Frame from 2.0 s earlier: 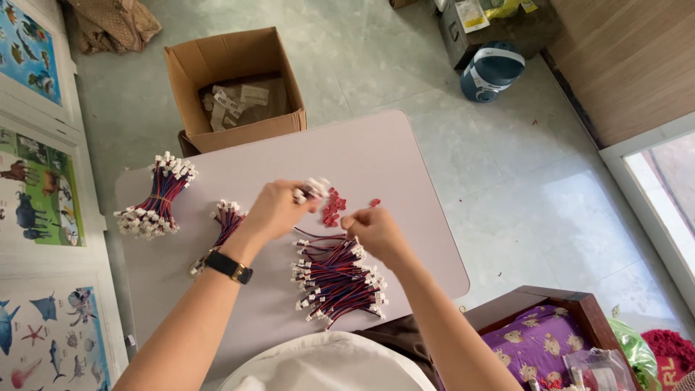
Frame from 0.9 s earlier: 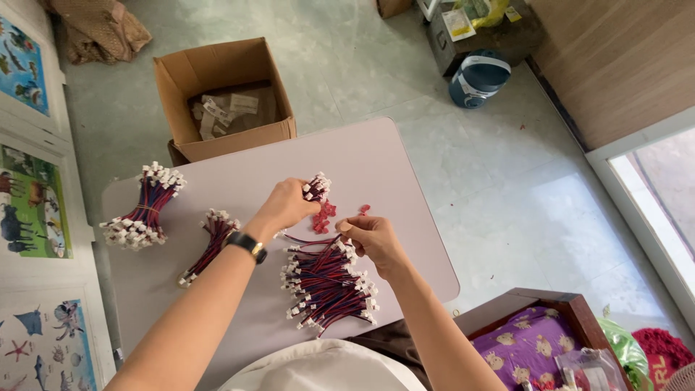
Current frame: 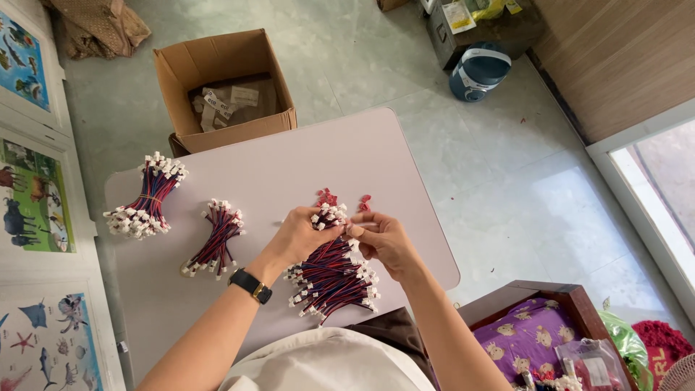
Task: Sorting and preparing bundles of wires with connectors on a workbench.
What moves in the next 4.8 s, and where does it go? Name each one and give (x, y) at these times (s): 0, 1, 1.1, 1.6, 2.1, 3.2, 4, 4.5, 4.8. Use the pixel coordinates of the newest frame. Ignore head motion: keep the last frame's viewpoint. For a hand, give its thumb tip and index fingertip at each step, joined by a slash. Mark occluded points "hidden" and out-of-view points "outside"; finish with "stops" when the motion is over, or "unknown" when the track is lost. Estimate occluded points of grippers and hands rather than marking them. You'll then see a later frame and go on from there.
thick bunch of red and blue wires with white connectors: (325, 218) (328, 221) (329, 222) (294, 215) (319, 187) (328, 231) (287, 208) (328, 188) (330, 192)
left hand: (345, 232)/(335, 238) (356, 227)/(341, 241) (356, 225)/(340, 240) (316, 211)/(310, 227) (324, 198)/(315, 196) (350, 244)/(336, 249) (314, 204)/(312, 219) (324, 194)/(331, 186) (336, 208)/(334, 203)
right hand: (349, 228)/(354, 220) (355, 222)/(355, 224) (355, 221)/(355, 223) (345, 249)/(343, 245) (335, 251)/(336, 246) (351, 237)/(349, 240) (342, 250)/(338, 241) (337, 249)/(336, 243) (353, 217)/(348, 224)

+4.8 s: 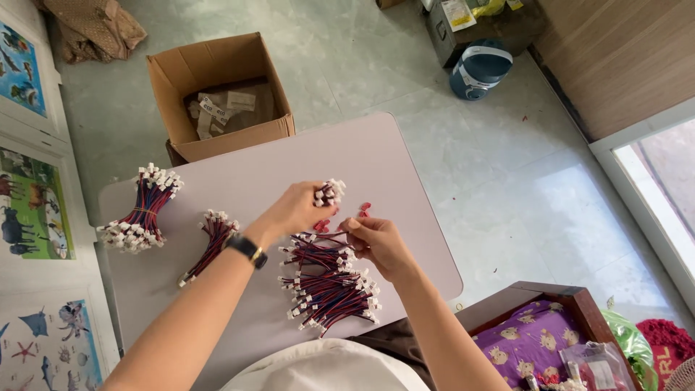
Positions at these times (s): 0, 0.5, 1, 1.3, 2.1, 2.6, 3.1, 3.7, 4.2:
thick bunch of red and blue wires with white connectors: (325, 197) (319, 220) (313, 223) (308, 217) (340, 194) (322, 203) (317, 230) (321, 239) (323, 239)
left hand: (331, 213)/(329, 208) (337, 229)/(324, 241) (333, 238)/(320, 240) (328, 227)/(322, 217) (338, 203)/(334, 199) (350, 220)/(334, 221) (339, 249)/(326, 247) (345, 254)/(323, 260) (342, 248)/(336, 241)
right hand: (349, 222)/(344, 229) (348, 225)/(343, 227) (341, 226)/(339, 229) (335, 217)/(331, 220) (337, 264)/(333, 257) (346, 226)/(340, 227) (344, 248)/(345, 229) (348, 238)/(346, 244) (348, 239)/(345, 244)

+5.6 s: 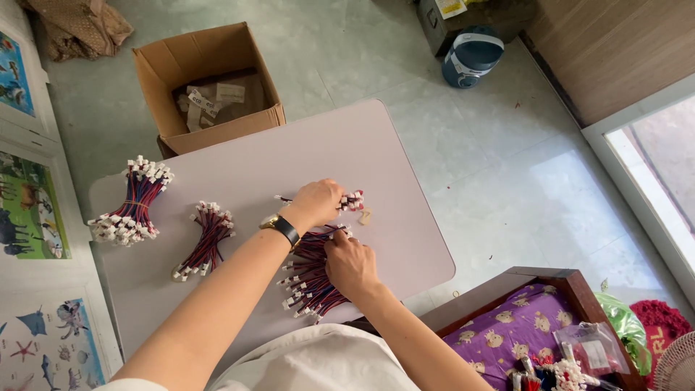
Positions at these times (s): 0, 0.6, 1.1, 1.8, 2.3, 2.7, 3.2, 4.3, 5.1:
thick bunch of red and blue wires with white connectors: (342, 203) (311, 216) (317, 225) (304, 225) (197, 238) (190, 248) stops
left hand: (336, 208)/(336, 202) (334, 234)/(321, 227) (329, 238)/(325, 231) (328, 234)/(321, 224) (206, 239)/(184, 225) (321, 205)/(322, 202) (332, 207)/(332, 203) (332, 212)/(339, 211) (316, 217)/(319, 217)
right hand: (333, 260)/(333, 252) (340, 221)/(336, 225) (335, 229)/(341, 210) (333, 219)/(331, 226) (339, 224)/(340, 221) (339, 237)/(339, 231) (343, 218)/(338, 216) (338, 205)/(336, 212) (345, 233)/(345, 232)

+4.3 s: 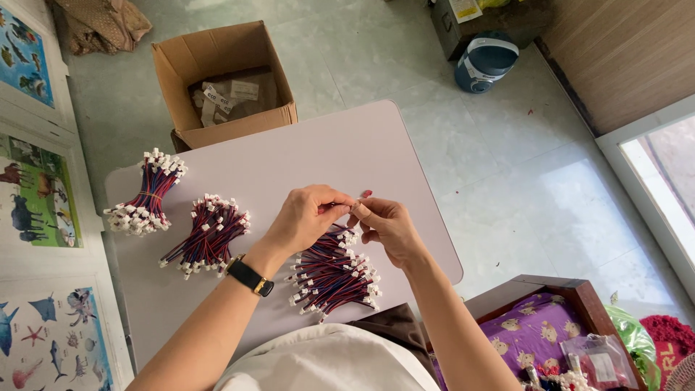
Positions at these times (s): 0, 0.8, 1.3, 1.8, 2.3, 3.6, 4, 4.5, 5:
thin bunch of red and blue wires with white connectors: (335, 207) (331, 210) (339, 210) (338, 217) (337, 218) (347, 212) (325, 202) (334, 203) (330, 181)
left hand: (346, 209)/(353, 207) (328, 214)/(330, 214) (350, 212)/(351, 214) (350, 220)/(358, 213) (346, 212)/(348, 205) (327, 223)/(324, 218) (340, 212)/(343, 203) (348, 211)/(352, 205) (335, 183)/(343, 178)
right hand: (352, 202)/(350, 209) (356, 231)/(356, 230) (355, 216)/(356, 218) (363, 210)/(362, 210) (350, 215)/(352, 215) (381, 206)/(379, 205) (354, 213)/(354, 205) (356, 200)/(353, 209) (354, 206)/(356, 205)

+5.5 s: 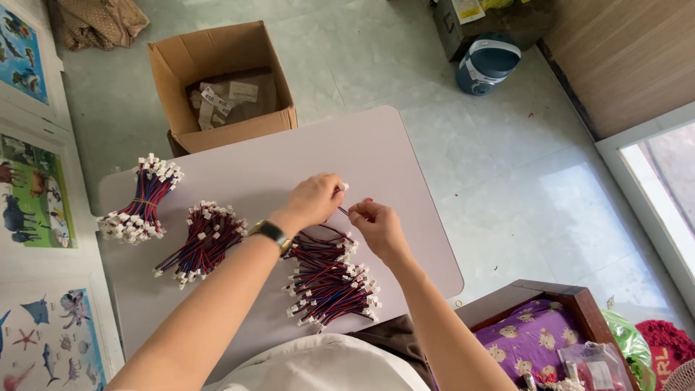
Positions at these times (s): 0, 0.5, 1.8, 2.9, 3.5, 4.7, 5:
thin bunch of red and blue wires with white connectors: (336, 190) (319, 200) (332, 201) (317, 197) (317, 209) (314, 200) (319, 191)
left hand: (340, 194)/(336, 195) (334, 208)/(334, 209) (339, 209)/(338, 208) (332, 215)/(327, 215) (334, 225)/(327, 228) (325, 209)/(329, 201) (323, 200)/(318, 196)
right hand: (353, 217)/(351, 214) (343, 207)/(352, 192) (358, 240)/(355, 240) (336, 218)/(336, 218) (345, 216)/(352, 202) (344, 229)/(339, 228) (353, 263)/(351, 258)

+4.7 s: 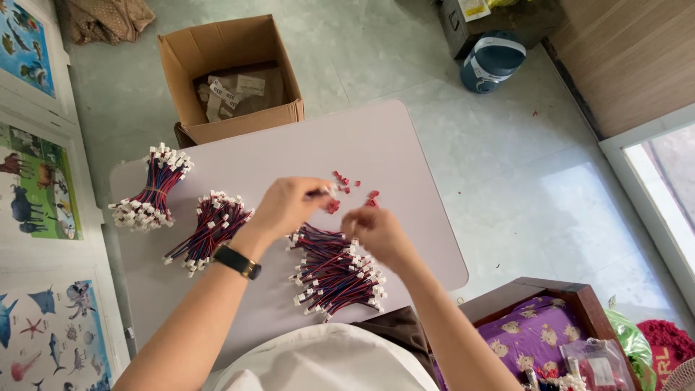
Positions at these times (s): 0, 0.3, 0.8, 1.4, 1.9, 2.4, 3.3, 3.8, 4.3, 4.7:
thin bunch of red and blue wires with white connectors: (319, 192) (323, 187) (323, 180) (326, 200) (329, 203) (325, 201) (326, 196) (326, 189) (328, 202) (326, 209)
left hand: (330, 202)/(334, 194) (328, 195)/(323, 191) (337, 190)/(329, 190) (342, 215)/(345, 207) (350, 216)/(347, 211) (355, 213)/(342, 209) (323, 203)/(327, 197) (338, 201)/(336, 200) (337, 212)/(339, 208) (341, 215)/(336, 212)
right hand: (348, 223)/(344, 222) (356, 258)/(355, 252) (348, 214)/(342, 217) (353, 209)/(350, 206) (351, 206)/(348, 214) (354, 202)/(348, 208) (355, 239)/(350, 233) (347, 215)/(344, 209) (353, 210)/(352, 198) (348, 209)/(347, 214)

